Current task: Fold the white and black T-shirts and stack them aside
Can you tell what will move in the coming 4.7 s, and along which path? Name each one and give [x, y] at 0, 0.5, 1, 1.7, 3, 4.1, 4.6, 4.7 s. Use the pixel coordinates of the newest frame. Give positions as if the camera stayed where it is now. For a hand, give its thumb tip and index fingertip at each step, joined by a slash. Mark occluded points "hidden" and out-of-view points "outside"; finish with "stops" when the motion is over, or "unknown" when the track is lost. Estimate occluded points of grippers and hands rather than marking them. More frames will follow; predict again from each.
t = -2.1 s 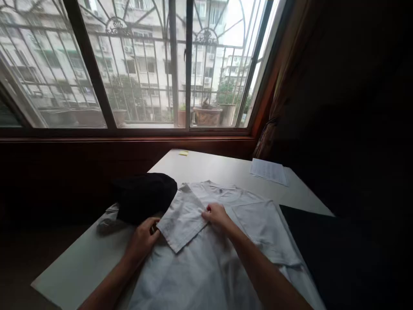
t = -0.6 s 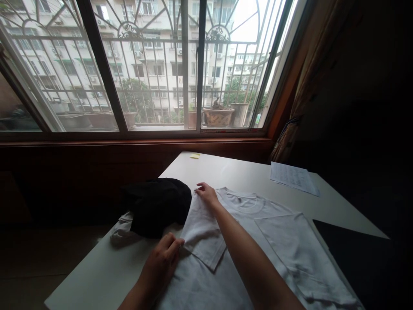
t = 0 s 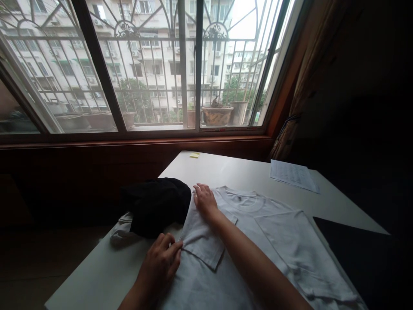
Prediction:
white T-shirt: [253, 258] [247, 267] [249, 269] [253, 266] [239, 271] [242, 267] stops
left hand: [178, 251]/[185, 244] [178, 224]/[188, 217] [178, 194]/[180, 189] [196, 270]/[203, 243] [209, 223]/[211, 214] unknown
right hand: [195, 195]/[192, 186] [199, 223]/[198, 210] [195, 228]/[192, 213] [194, 208]/[191, 195] [261, 209]/[261, 200] [263, 206]/[266, 196] stops

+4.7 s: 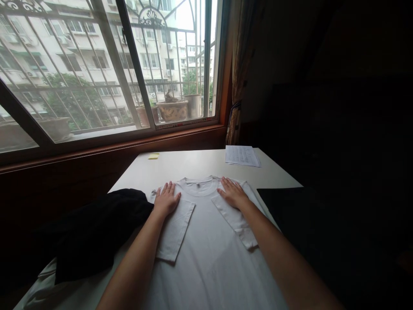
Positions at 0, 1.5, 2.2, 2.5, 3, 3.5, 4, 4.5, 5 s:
white T-shirt: [208, 254] [210, 256] [210, 257] [210, 260] [210, 263] [209, 264] [209, 264] [209, 266] [211, 262]
right hand: [218, 189]/[221, 179] [229, 206]/[231, 192] [232, 225]/[232, 206] [241, 251]/[238, 225] [283, 309]/[267, 273] [292, 243]/[281, 239] [279, 231]/[274, 229] [291, 274]/[277, 253] [286, 254]/[271, 240]

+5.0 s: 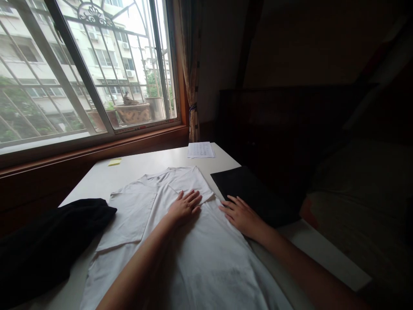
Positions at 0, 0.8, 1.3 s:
white T-shirt: [177, 243] [175, 236] [171, 227]
right hand: [227, 215]/[218, 209] [190, 197]/[188, 188] [187, 189]/[186, 181]

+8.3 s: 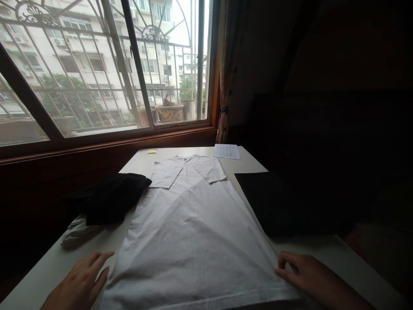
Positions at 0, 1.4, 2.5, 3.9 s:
right hand: [276, 269]/[279, 273] [216, 193]/[219, 183] stops

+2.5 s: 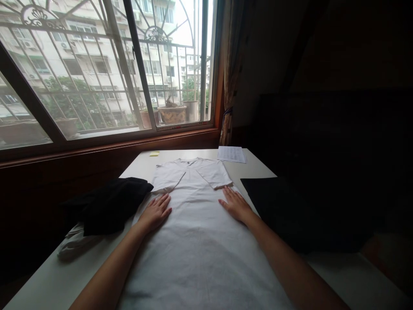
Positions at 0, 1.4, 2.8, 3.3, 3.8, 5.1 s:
white T-shirt: [196, 222] [193, 225] [192, 229] [193, 229] [194, 235] [195, 234]
left hand: [170, 209]/[170, 198] [162, 199]/[157, 193] [158, 232]/[157, 216] [157, 233]/[158, 217] outside [168, 299]/[165, 301]
right hand: [220, 200]/[224, 189] [220, 200]/[225, 190] [224, 219]/[226, 204] [233, 241]/[227, 222] outside/[247, 299] outside

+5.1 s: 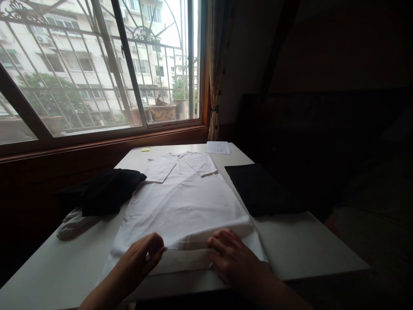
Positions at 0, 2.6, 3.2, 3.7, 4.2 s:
left hand: [161, 250]/[159, 253] [119, 261]/[128, 246] [159, 204]/[160, 193] [158, 204]/[160, 193] [161, 207]/[160, 197]
right hand: [213, 262]/[209, 260] [252, 226]/[246, 225] [218, 195]/[219, 184] [247, 232]/[243, 210] [256, 200]/[254, 206]

